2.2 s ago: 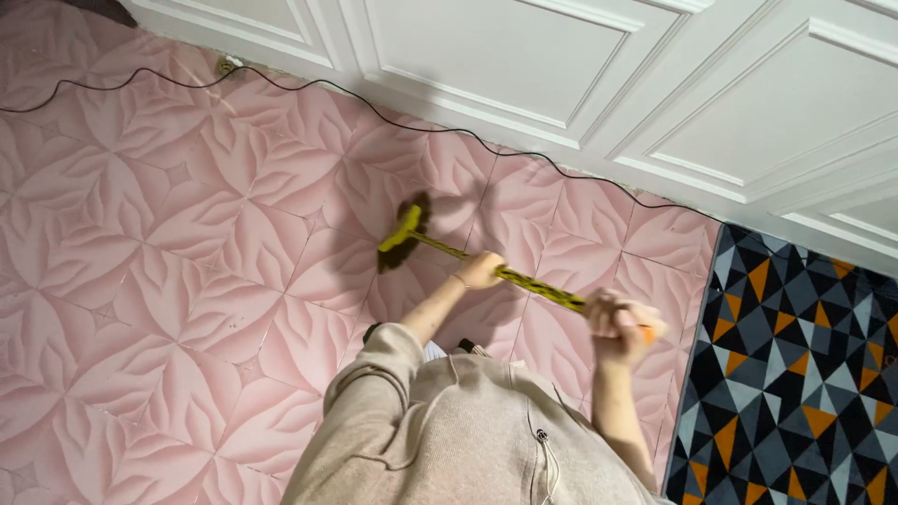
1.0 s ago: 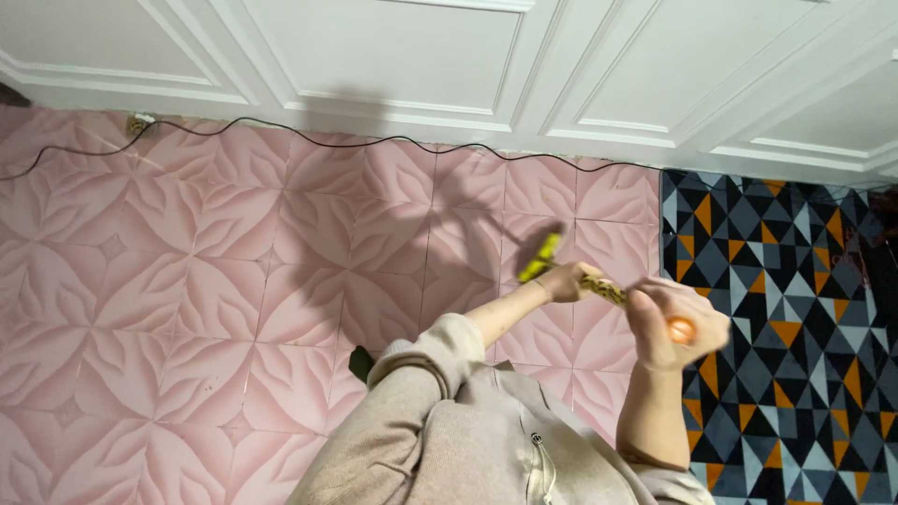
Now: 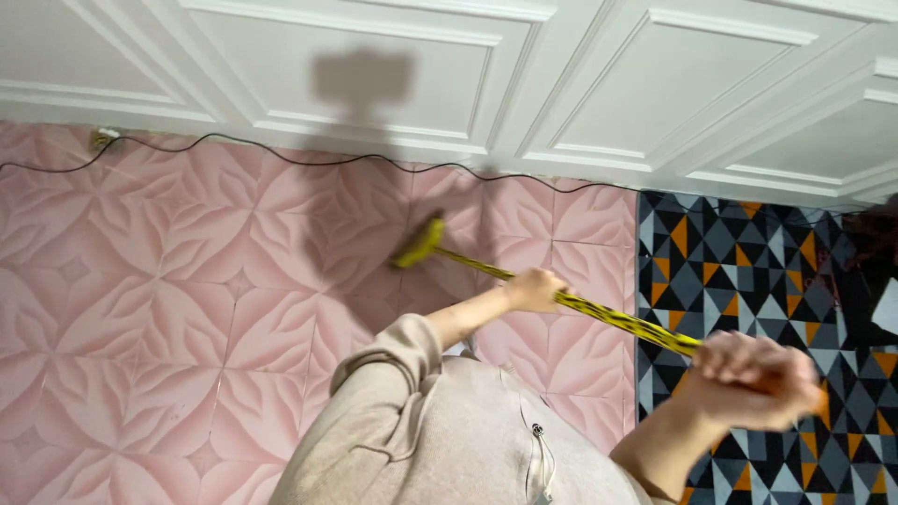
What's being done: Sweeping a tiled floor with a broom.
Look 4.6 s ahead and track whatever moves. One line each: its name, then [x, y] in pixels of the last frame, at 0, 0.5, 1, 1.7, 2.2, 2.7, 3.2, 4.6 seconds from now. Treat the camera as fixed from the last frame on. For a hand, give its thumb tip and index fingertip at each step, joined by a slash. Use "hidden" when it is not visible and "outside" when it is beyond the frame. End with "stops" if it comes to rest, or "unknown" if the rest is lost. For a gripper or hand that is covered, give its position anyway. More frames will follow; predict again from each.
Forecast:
yellow broom with black-patterned handle and orange tip: [572, 302] [592, 281] [499, 255] [649, 295] [509, 308] [662, 333] [554, 296] [612, 305]
left hand: [569, 299]/[565, 296] [597, 281]/[590, 281] [492, 246]/[489, 253] [632, 291]/[626, 291] [491, 289]/[488, 294] [641, 323]/[648, 318] [547, 290]/[542, 297] [605, 304]/[613, 293]
right hand: [815, 378]/[743, 380] [691, 309]/[688, 336] [625, 249]/[615, 267] [874, 290]/[842, 317] [619, 324]/[609, 343] [869, 385]/[843, 408] [683, 295]/[686, 317] [766, 304]/[761, 344]

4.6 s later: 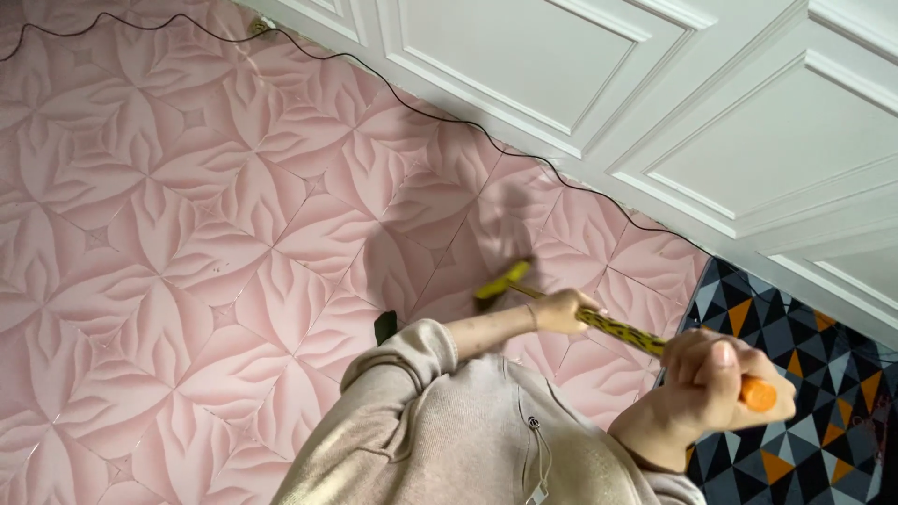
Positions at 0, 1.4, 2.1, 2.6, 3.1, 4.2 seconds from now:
yellow broom with black-patterned handle and orange tip: [592, 318] [393, 348] [398, 301] [361, 275] [318, 235] [384, 259]
left hand: [592, 326]/[604, 320] [392, 305]/[389, 303] [430, 276]/[413, 293] [393, 265]/[379, 280] [342, 222]/[346, 224] [411, 266]/[411, 263]
right hand: [731, 345]/[712, 387] [440, 441]/[455, 440] [491, 355]/[498, 377] [359, 284]/[372, 311] [315, 282]/[318, 293] [412, 275]/[421, 293]

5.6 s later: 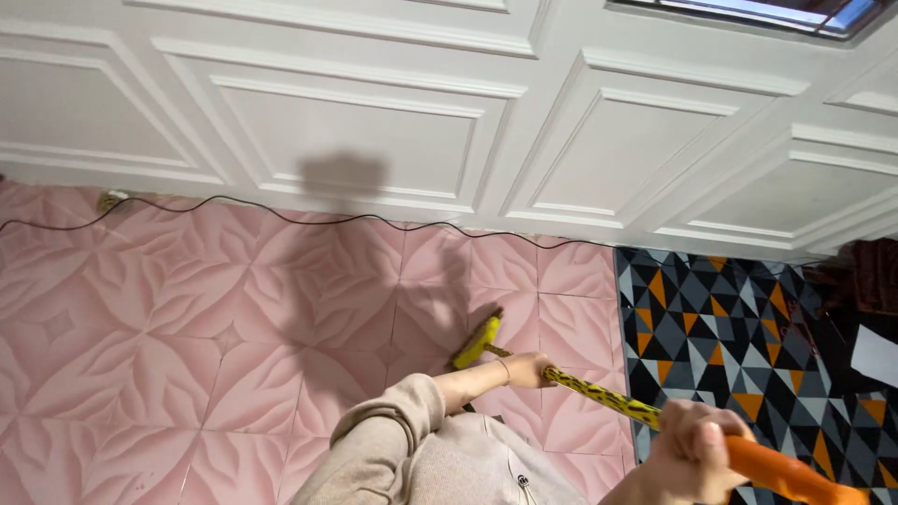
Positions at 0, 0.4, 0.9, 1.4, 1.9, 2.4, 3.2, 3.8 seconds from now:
yellow broom with black-patterned handle and orange tip: [561, 377] [499, 343] [469, 341] [624, 359] [518, 340] [419, 350] [610, 341] [493, 331]
left hand: [555, 386]/[552, 380] [483, 337]/[484, 342] [447, 338]/[448, 336] [613, 368]/[614, 363] [503, 345]/[502, 341] [392, 344]/[393, 344] [587, 350]/[615, 326] [473, 323]/[477, 325]
right hand: [711, 418]/[697, 440] [599, 331]/[600, 339] [581, 329]/[579, 347] [762, 381]/[753, 385] [629, 322]/[630, 331] [508, 337]/[505, 344] [761, 324]/[863, 390] [575, 336]/[595, 317]

